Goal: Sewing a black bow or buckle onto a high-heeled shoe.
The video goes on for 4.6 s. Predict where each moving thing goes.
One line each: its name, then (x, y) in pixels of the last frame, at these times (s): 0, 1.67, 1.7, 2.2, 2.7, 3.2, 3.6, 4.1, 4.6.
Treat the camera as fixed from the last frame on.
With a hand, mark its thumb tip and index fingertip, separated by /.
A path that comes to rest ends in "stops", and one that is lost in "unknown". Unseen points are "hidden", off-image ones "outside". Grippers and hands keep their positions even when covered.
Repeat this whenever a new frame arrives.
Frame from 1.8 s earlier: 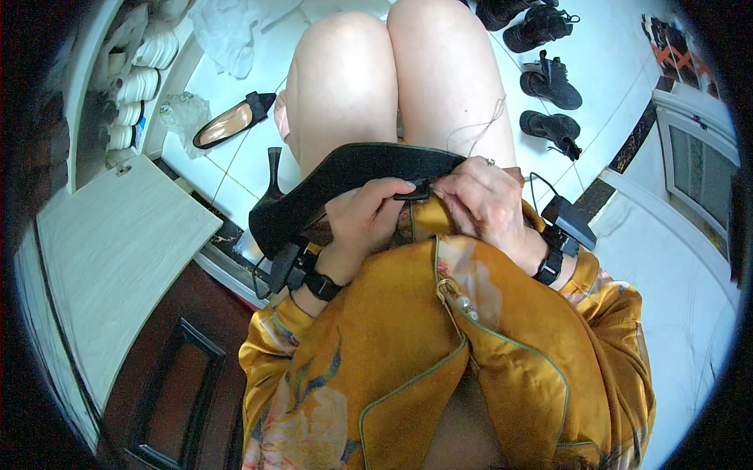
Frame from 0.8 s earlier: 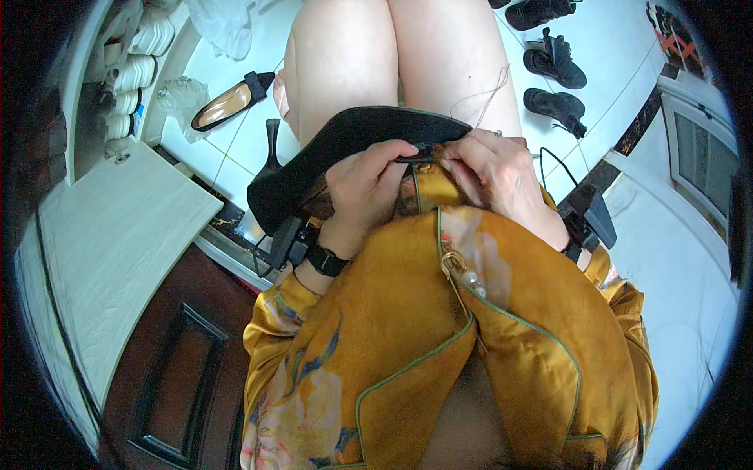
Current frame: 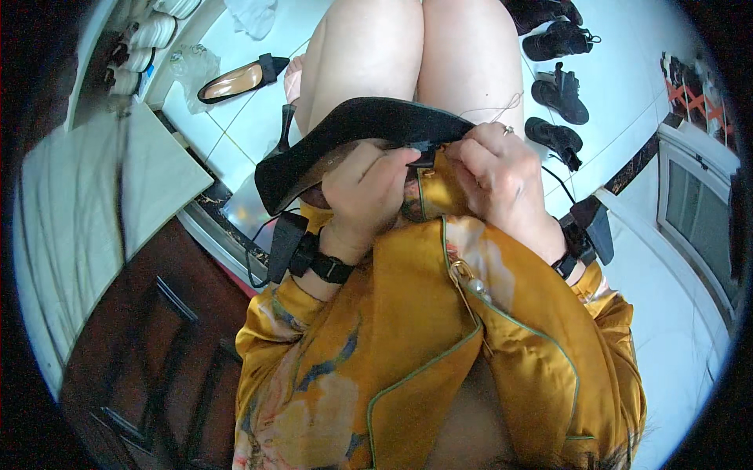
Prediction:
black high-heeled shoe with bow: (347, 129) (350, 121) (350, 121) (341, 126) (325, 129) (331, 120) (347, 107) (353, 92) (336, 73)
sewing needle with thread: (440, 147) (442, 138) (442, 137) (419, 141) (409, 134) (400, 82) outside outside (409, 107)
left hand: (400, 155)/(410, 149) (407, 154)/(416, 145) (408, 154)/(417, 144) (414, 163)/(417, 150) (403, 149)/(400, 146) (422, 134)/(416, 128) (409, 125)/(402, 126) (385, 111)/(396, 119) (340, 75)/(352, 80)
right hand: (464, 163)/(463, 155) (464, 160)/(454, 139) (463, 159)/(453, 138) (440, 135)/(445, 126) (428, 131)/(430, 124) (397, 84)/(402, 87) outside/(471, 2) outside (401, 116)/(402, 121)

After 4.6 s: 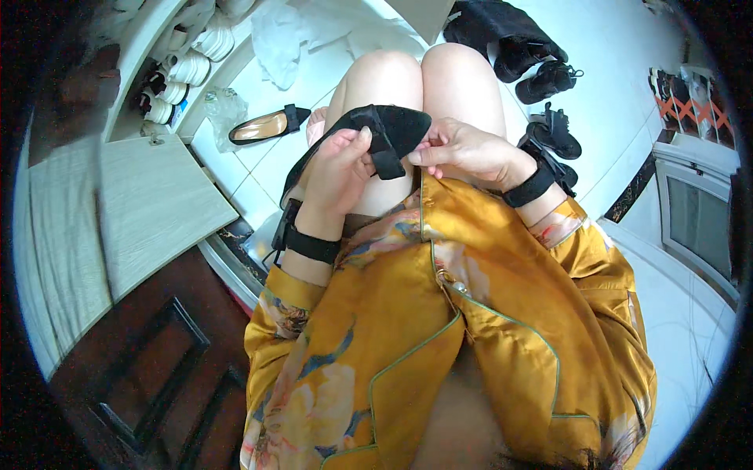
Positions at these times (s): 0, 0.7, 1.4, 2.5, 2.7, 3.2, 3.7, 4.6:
black high-heeled shoe with bow: (359, 127) (357, 107) (351, 109) (363, 122) (363, 128) (377, 144) (380, 148) (374, 153)
sewing needle with thread: (414, 154) (414, 133) (400, 132) (423, 133) (457, 120) (502, 139) (596, 86) (633, 77)
left hand: (362, 128)/(371, 133) (348, 108)/(360, 96) (343, 114)/(362, 97) (350, 133)/(367, 124) (360, 132)/(375, 129) (402, 169)/(398, 169) (421, 177)/(416, 183) (437, 180)/(426, 173)
right hand: (408, 161)/(409, 166) (440, 159)/(425, 131) (411, 144)/(409, 136) (420, 144)/(422, 140) (455, 128)/(460, 124) (521, 149)/(516, 142) (607, 94)/(588, 98) (645, 64)/(648, 68)

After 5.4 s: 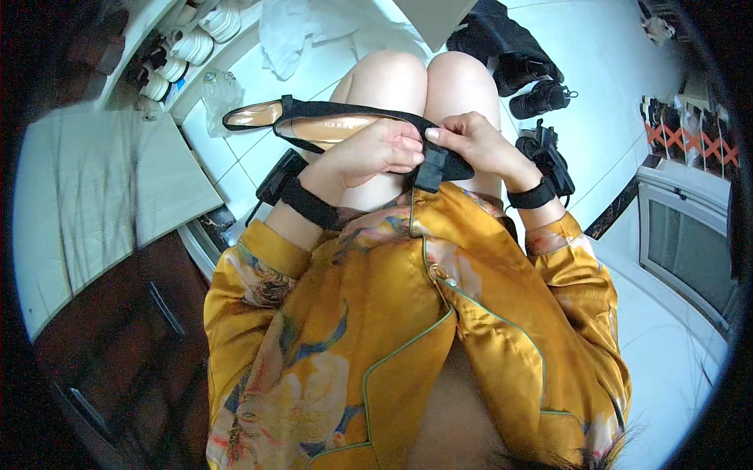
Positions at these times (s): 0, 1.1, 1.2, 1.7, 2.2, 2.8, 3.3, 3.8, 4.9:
black high-heeled shoe with bow: (365, 127) (365, 129) (365, 128) (367, 134) (367, 141) (360, 123) (367, 122) (354, 131) (352, 140)
sewing needle with thread: (438, 127) (446, 135) (449, 134) (460, 152) (458, 149) (444, 157) (437, 147) (438, 178) (615, 90)
left hand: (418, 159)/(425, 151) (425, 145)/(423, 150) (426, 149)/(422, 152) (427, 168)/(424, 156) (414, 165)/(414, 151) (422, 164)/(416, 156) (421, 171)/(408, 143) (409, 189)/(409, 185) (416, 197)/(412, 189)
right hand: (427, 135)/(442, 151) (445, 143)/(452, 140) (444, 142)/(451, 138) (433, 174)/(459, 171) (436, 166)/(454, 168) (430, 161)/(436, 173) (437, 160)/(441, 146) (458, 183)/(451, 176) (626, 91)/(626, 82)

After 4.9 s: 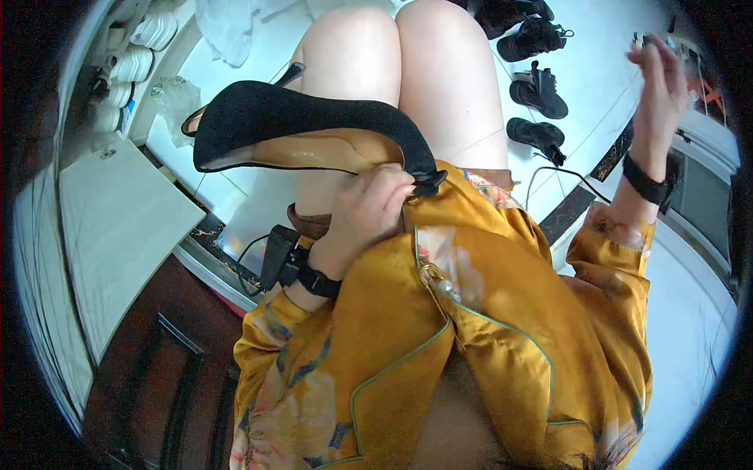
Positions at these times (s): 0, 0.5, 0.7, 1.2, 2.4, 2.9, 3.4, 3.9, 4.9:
black high-heeled shoe with bow: (320, 132) (315, 131) (315, 136) (313, 130) (338, 120) (356, 110) (328, 127) (326, 132) (354, 120)
sewing needle with thread: (635, 45) (432, 163) (432, 167) (428, 165) (440, 167) (449, 152) (432, 170) (430, 180) (445, 165)
left hand: (411, 185)/(405, 179) (403, 188)/(405, 183) (406, 192)/(403, 191) (410, 189)/(404, 190) (417, 186)/(410, 184) (408, 174)/(407, 172) (401, 200)/(399, 195) (402, 203)/(398, 202) (415, 186)/(408, 187)
right hand: (650, 48)/(648, 37) (454, 164)/(450, 156) (462, 164)/(451, 157) (483, 154)/(452, 155) (454, 166)/(450, 163) (459, 163)/(454, 158) (461, 166)/(452, 162) (461, 170)/(447, 167) (457, 162)/(452, 160)

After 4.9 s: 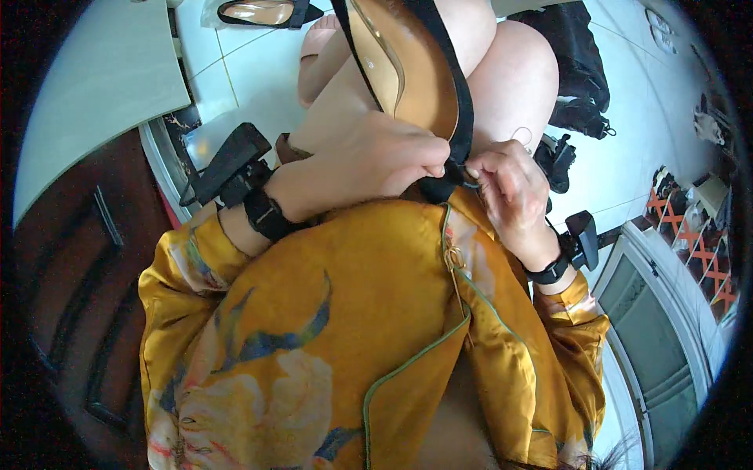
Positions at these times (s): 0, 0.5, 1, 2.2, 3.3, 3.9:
black high-heeled shoe with bow: (412, 73) (425, 77) (430, 72) (445, 67) (391, 60) (381, 57)
sewing needle with thread: (466, 166) (473, 161) (481, 158) (491, 147) (451, 165) (453, 156)
left hand: (431, 169)/(424, 166) (437, 162)/(432, 162) (445, 161)/(439, 158) (464, 154)/(463, 152) (420, 160)/(413, 157) (411, 148)/(403, 152)
right hand: (477, 170)/(478, 165) (480, 170)/(478, 164) (475, 168)/(479, 165) (494, 163)/(495, 155) (463, 166)/(467, 164) (461, 164)/(463, 161)

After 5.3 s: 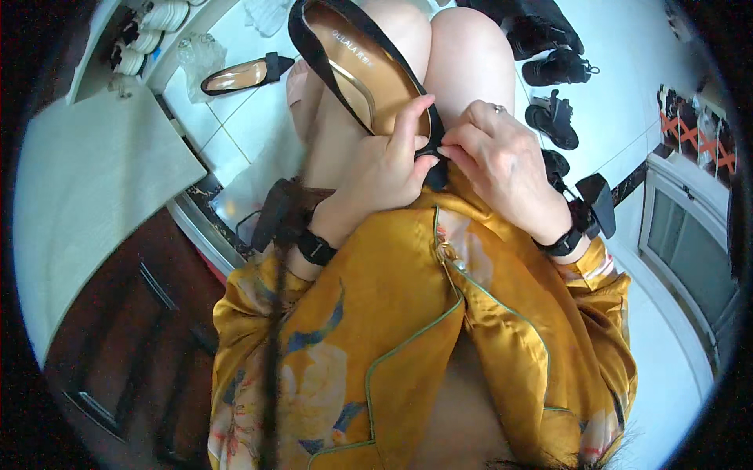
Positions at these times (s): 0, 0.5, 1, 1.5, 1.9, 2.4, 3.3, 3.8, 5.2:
black high-heeled shoe with bow: (367, 80) (369, 73) (380, 78) (359, 90) (358, 90) (354, 93) (351, 106) (347, 109) (337, 118)
sewing needle with thread: (438, 152) (424, 140) (646, 122) (707, 182) (594, 130) (435, 165) (441, 172) (434, 175) (429, 159)
left hand: (430, 161)/(421, 98) (429, 155)/(423, 92) (428, 165)/(428, 107) (423, 161)/(407, 114) (417, 169)/(412, 148) (420, 173)/(414, 148) (419, 172)/(416, 161) (416, 172)/(416, 162) (417, 163)/(420, 146)
right hand: (456, 152)/(463, 146) (438, 157)/(434, 145) (670, 137)/(655, 148) (714, 182)/(707, 167) (595, 129)/(591, 123) (455, 176)/(454, 165) (454, 191)/(455, 183) (445, 191)/(449, 185) (426, 165)/(427, 168)

